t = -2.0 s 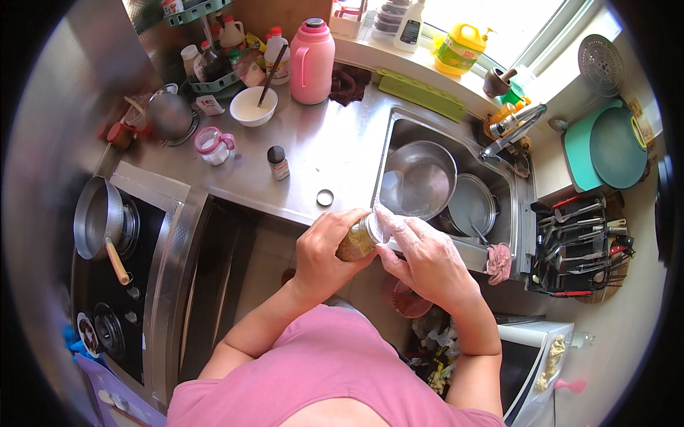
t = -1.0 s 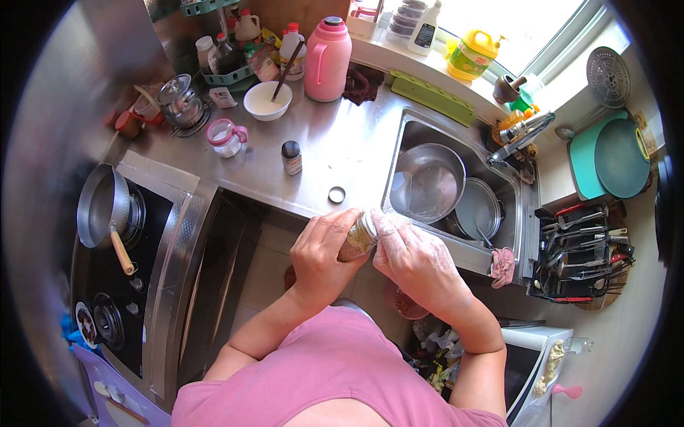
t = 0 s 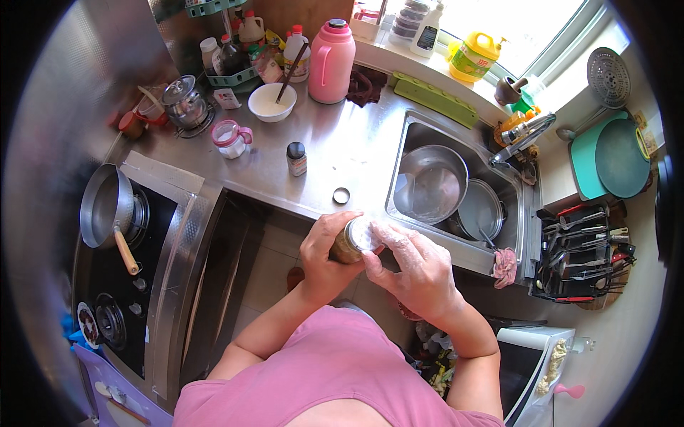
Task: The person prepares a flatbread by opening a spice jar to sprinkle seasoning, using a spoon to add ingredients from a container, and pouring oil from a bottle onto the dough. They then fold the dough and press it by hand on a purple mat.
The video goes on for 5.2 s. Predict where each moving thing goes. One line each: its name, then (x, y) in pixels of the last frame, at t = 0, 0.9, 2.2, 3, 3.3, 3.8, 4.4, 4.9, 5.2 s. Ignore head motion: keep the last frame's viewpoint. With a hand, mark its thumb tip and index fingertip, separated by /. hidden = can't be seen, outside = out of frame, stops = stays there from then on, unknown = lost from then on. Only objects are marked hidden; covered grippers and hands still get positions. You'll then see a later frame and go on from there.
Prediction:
glass spice jar: (352, 240) (338, 233) (266, 161) (282, 160) (282, 163) (282, 160) (289, 160) (285, 163) (296, 172)
clear perforated shaker insert: (361, 233) (346, 225) (272, 146) (283, 145) (283, 149) (284, 150) (344, 163) (371, 170) (372, 193)
round white jar seal: hidden hidden hidden hidden hidden hidden hidden (289, 157) (301, 166)
left hand: (376, 248)/(357, 214) (360, 240)/(340, 207) (283, 172)/(259, 142) (284, 168)/(274, 138) (283, 167)/(277, 138) (275, 162)/(278, 136) (290, 167)/(281, 137) (306, 172)/(288, 147) (317, 183)/(301, 157)
right hand: (370, 252)/(379, 225) (358, 241)/(364, 213) (257, 162)/(283, 147) (288, 161)/(285, 137) (287, 163)/(285, 140) (288, 167)/(283, 136) (298, 161)/(288, 131) (376, 166)/(372, 167) (379, 191)/(375, 187)

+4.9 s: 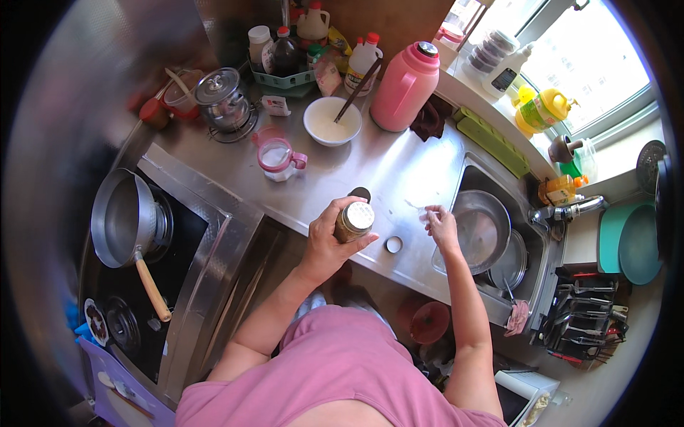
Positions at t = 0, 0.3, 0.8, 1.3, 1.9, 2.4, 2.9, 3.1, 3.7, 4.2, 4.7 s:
glass spice jar: (354, 222) (363, 231) (376, 243) (382, 257) (383, 263) (388, 263) (390, 264) (387, 262) (395, 291) (442, 330) (496, 395)
clear perforated shaker insert: (424, 216) (416, 232) stops
round white jar seal: (359, 216) (369, 225) (383, 237) (391, 251) (393, 258) (399, 258) (401, 258) (398, 258) (432, 273) (463, 316) (432, 343)
left hand: (376, 237)/(359, 203) (384, 247)/(370, 213) (396, 263)/(384, 228) (400, 279)/(394, 245) (403, 285)/(395, 253) (406, 285)/(399, 260) (405, 288)/(402, 261) (402, 289)/(400, 260) (403, 316)/(411, 279) (438, 350)/(455, 324) (487, 407)/(511, 389)
right hand: (429, 211)/(423, 209) (423, 231)/(418, 224) (421, 233)/(418, 227) (412, 275)/(411, 255) (414, 283)/(412, 265) (416, 282)/(415, 265) (416, 273)/(421, 264) (414, 276)/(417, 264) (442, 275)/(439, 273) (469, 321)/(463, 319) (434, 345)/(432, 344)

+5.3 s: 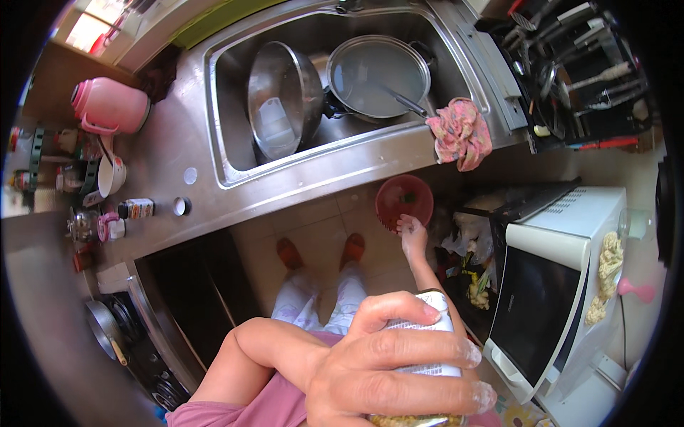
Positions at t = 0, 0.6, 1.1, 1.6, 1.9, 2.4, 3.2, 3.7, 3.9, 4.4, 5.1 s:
glass spice jar: (419, 358) (141, 254) (119, 240) (103, 243) (91, 251) (82, 259) (96, 275) (98, 324) (128, 366) outside outside
round black jar cap: (182, 206) (182, 206) (182, 206) hidden hidden hidden (199, 201) (155, 246) (157, 307) (218, 406) (217, 414)
clear perforated shaker insert: (190, 175) (193, 175) (155, 188) (92, 239) (81, 245) (73, 253) (91, 273) (94, 325) (124, 368) outside outside
left hand: (451, 407)/(464, 394) (185, 254)/(158, 234) (152, 240)/(137, 221) (138, 242)/(120, 220) (127, 249)/(107, 224) (112, 255)/(103, 228) (125, 271)/(110, 250) (127, 311)/(107, 298) (151, 346)/(131, 341) outside outside
right hand: (402, 225)/(400, 216) (211, 181)/(214, 163) (181, 187)/(180, 178) (122, 245)/(108, 230) (116, 250)/(102, 238) (114, 265)/(97, 233) (210, 209)/(205, 180) (171, 249)/(158, 231) (173, 310)/(155, 298) (227, 402)/(213, 402) (221, 410)/(211, 409)

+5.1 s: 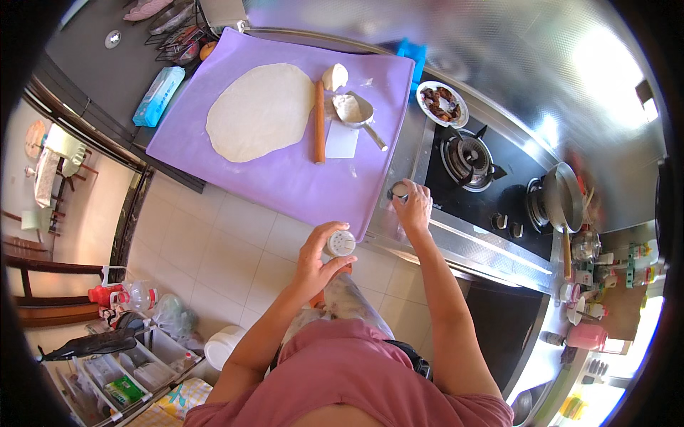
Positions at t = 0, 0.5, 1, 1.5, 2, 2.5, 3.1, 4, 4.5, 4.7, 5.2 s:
glass spice jar: (339, 244) (378, 187) (339, 141) (374, 174) (411, 152) stops
round black jar cap: (399, 192) (399, 171) stops
clear perforated shaker insert: (341, 242) (383, 179) (334, 127) (383, 171) (416, 146) (416, 138) stops
left hand: (354, 258)/(344, 226) (386, 213)/(376, 178) (353, 168)/(337, 135) (335, 192)/(343, 149) (343, 199)/(353, 183) (371, 233)/(372, 234) (420, 356)/(410, 370) (541, 341)/(539, 347) (576, 300)/(573, 303) (585, 290)/(581, 292) (587, 275)/(582, 277)
right hand: (396, 199)/(404, 182) (394, 199)/(392, 186) (344, 178)/(346, 155) (353, 183)/(374, 178) (397, 160)/(415, 159) (397, 229)/(395, 228) (377, 359)/(389, 361) (522, 361)/(531, 360) (584, 291)/(588, 297) (588, 273)/(594, 285) (590, 265)/(598, 275)

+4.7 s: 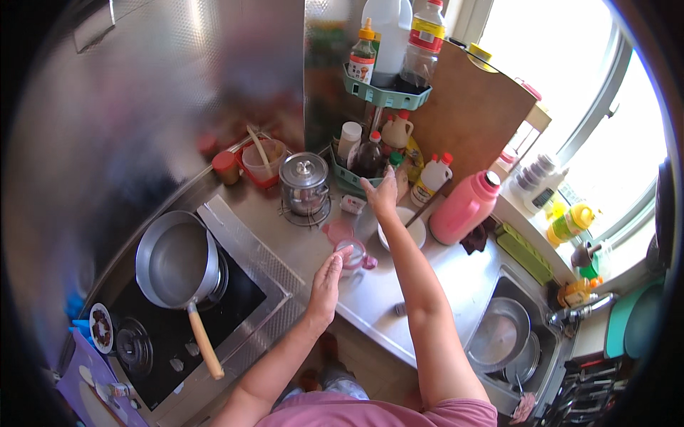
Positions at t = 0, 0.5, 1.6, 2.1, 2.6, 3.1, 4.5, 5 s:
glass spice jar: (118, 391) (118, 391) (118, 391) (118, 391) (118, 391) (118, 391) (125, 385) (116, 404)
clear perforated shaker insert: (111, 388) (111, 388) (111, 388) (111, 388) (111, 388) (111, 388) (119, 386) (110, 404)
dark oil bottle with red cap: (369, 157) (370, 155) (307, 297) (259, 366) outside outside (134, 418) (131, 415)
pink-rimmed salt container: (351, 257) (351, 257) (349, 256) (346, 292) outside outside outside outside
left hand: (337, 257)/(351, 248) (328, 226)/(339, 222) (337, 311)/(295, 281) (303, 364)/(247, 344) outside outside (148, 418)/(126, 411) (144, 419)/(124, 411)
right hand: (361, 180)/(392, 166) (358, 165)/(383, 149) (352, 277)/(349, 228) (354, 306)/(347, 268) (268, 424)/(237, 400) outside/(145, 415) (130, 392)/(121, 376) (124, 411)/(114, 396)

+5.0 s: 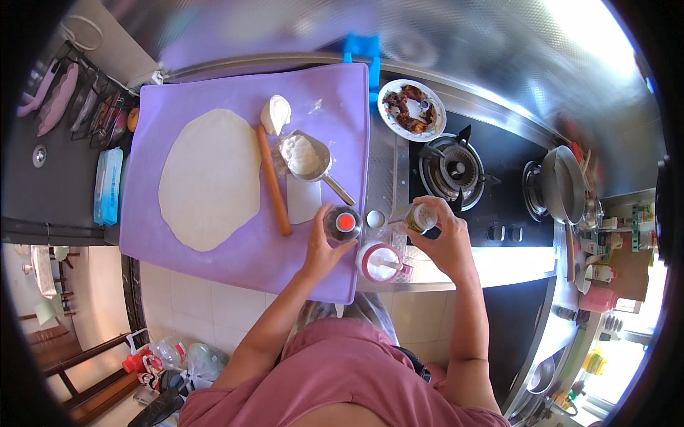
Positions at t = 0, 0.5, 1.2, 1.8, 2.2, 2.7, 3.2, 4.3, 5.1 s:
glass spice jar: (420, 219) (390, 263) (414, 318) (431, 333) (432, 331) (466, 327) (499, 322) (432, 306) (493, 296)
clear perforated shaker insert: (424, 216) (398, 260) (402, 312) (418, 328) (419, 327) (463, 324) (507, 317) (419, 299) (498, 282)
left hand: (350, 238)/(328, 208) (383, 296)/(382, 241) (396, 252)/(443, 261) (407, 261)/(450, 269) (416, 269)/(456, 277) (417, 266)/(457, 268) outside/(537, 426) (411, 231)/(454, 243) (417, 233)/(460, 237)
right hand: (409, 231)/(420, 203) (377, 289)/(401, 244) (406, 329)/(415, 298) (424, 339)/(431, 310) (430, 338)/(436, 309) (441, 337)/(472, 302) (473, 329)/(504, 293) (425, 313)/(434, 283) (478, 309)/(506, 266)

